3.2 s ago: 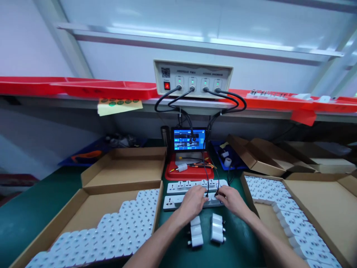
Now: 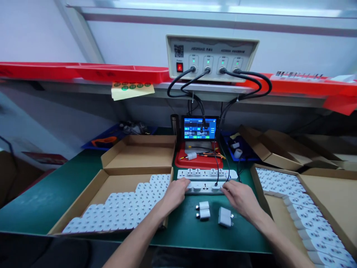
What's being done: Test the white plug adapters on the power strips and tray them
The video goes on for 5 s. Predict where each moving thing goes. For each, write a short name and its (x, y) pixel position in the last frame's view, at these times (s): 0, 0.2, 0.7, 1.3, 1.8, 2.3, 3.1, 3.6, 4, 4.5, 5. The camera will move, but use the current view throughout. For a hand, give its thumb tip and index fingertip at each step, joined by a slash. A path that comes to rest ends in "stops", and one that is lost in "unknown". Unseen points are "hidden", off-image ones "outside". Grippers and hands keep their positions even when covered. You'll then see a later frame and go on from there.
black test cable: (218, 167) (218, 167) (210, 165) (190, 166) (190, 167) stops
black test cable: (229, 169) (229, 169) (229, 167) (205, 165) stops
white plug adapter: (216, 188) (216, 188) (216, 188) hidden hidden hidden (218, 182) (205, 182) (143, 173) hidden hidden
white plug adapter: (225, 188) (225, 188) (225, 188) hidden hidden hidden (231, 180) (211, 185) (147, 175) hidden hidden
white plug adapter: (225, 214) (225, 214) (225, 214) (225, 214) (225, 214) (225, 214) (225, 214) (225, 214) (225, 212) (228, 202) (225, 186)
left hand: (185, 188)/(189, 188) (196, 188)/(195, 185) (210, 182)/(211, 184) (188, 181)/(189, 185) (187, 181)/(187, 185) (186, 182)/(188, 186) (215, 190)/(220, 186) (211, 186)/(206, 173) (147, 169)/(146, 171) (169, 181)/(167, 174) (206, 222)/(211, 223)
right hand: (223, 188)/(224, 192) (231, 185)/(232, 186) (224, 183)/(225, 186) (200, 182)/(200, 185) (200, 182)/(200, 185) (199, 184)/(199, 185) (231, 181)/(227, 177) (213, 185)/(210, 178) (224, 212)/(218, 206) (230, 200)/(226, 197) (228, 190)/(224, 187)

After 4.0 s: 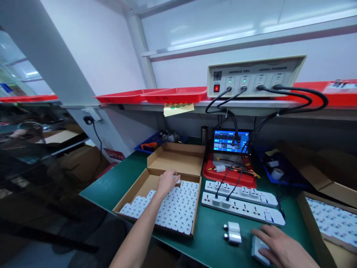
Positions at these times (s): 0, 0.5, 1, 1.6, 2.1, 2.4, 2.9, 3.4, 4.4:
black test cable: (223, 180) (223, 180) (223, 180) (223, 180) (224, 181) (223, 182) (245, 186) (251, 187) (252, 186)
black test cable: (237, 182) (237, 182) (237, 182) (237, 182) (240, 186) (247, 184) (270, 192) (269, 192) (266, 189)
white plug adapter: (216, 201) (216, 201) (216, 201) (216, 201) (216, 201) (216, 201) (216, 201) (216, 201) (217, 187)
white plug adapter: (233, 227) (233, 227) (235, 229) (246, 206) (248, 208) (249, 209) stops
white plug adapter: (226, 203) (226, 203) (226, 203) (226, 203) (226, 203) (226, 203) hidden hidden (225, 189)
white plug adapter: (260, 245) (265, 233) (261, 212) (258, 210) (259, 211) (259, 212) stops
left hand: (179, 175)/(178, 177) (198, 190)/(196, 184) (237, 249)/(242, 254) (242, 211)/(247, 210) (219, 195)/(217, 193) (216, 199)/(217, 202) (247, 204)/(247, 210) (248, 204)/(249, 210) (216, 191)/(219, 188)
right hand: (261, 245)/(251, 234) (268, 232)/(261, 225) (264, 218)/(258, 213) (266, 220)/(258, 213) (231, 205)/(231, 201) (232, 197)/(232, 198) (262, 210)/(262, 213) (263, 212)/(262, 214) (228, 193)/(224, 188)

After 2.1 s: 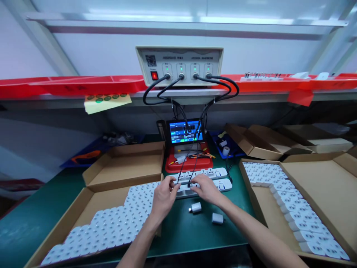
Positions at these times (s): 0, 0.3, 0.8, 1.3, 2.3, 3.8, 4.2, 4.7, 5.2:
black test cable: (181, 170) (181, 170) (199, 168) (204, 167) (200, 167) (200, 167) (200, 167) (200, 167) (203, 166)
black test cable: (194, 170) (199, 166) (217, 167) (216, 167) (212, 166) (212, 166) (212, 166) (212, 166) (219, 163)
white plug adapter: (180, 191) (180, 191) (180, 191) (180, 191) (176, 177) hidden hidden hidden hidden
white plug adapter: (196, 208) (196, 208) (196, 208) (196, 208) (196, 208) (196, 206) (181, 190) (179, 193) (179, 193)
white plug adapter: (189, 190) (189, 190) hidden hidden (184, 177) hidden hidden hidden hidden
white plug adapter: (218, 218) (218, 218) (218, 218) (218, 218) (218, 218) (188, 186) (189, 187) (187, 191) (187, 191)
left hand: (179, 184)/(177, 183) (178, 188)/(179, 191) (203, 182)/(204, 186) (205, 181)/(206, 186) (176, 181)/(179, 177) (198, 214)/(203, 209) (180, 195)/(184, 190) (177, 192)/(179, 193) (206, 181)/(208, 184)
right hand: (192, 187)/(191, 185) (192, 181)/(192, 181) (215, 182)/(216, 184) (216, 183)/(215, 185) (186, 179)/(184, 175) (193, 189)/(189, 187) (193, 189)/(188, 188) (216, 181)/(218, 185) (215, 178)/(215, 179)

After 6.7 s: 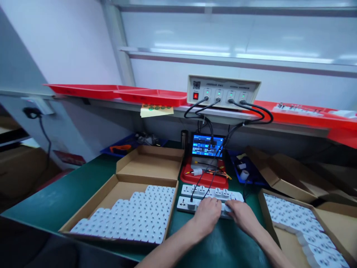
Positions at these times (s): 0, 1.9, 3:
right hand: (232, 213)/(227, 210) outside outside/(327, 255)

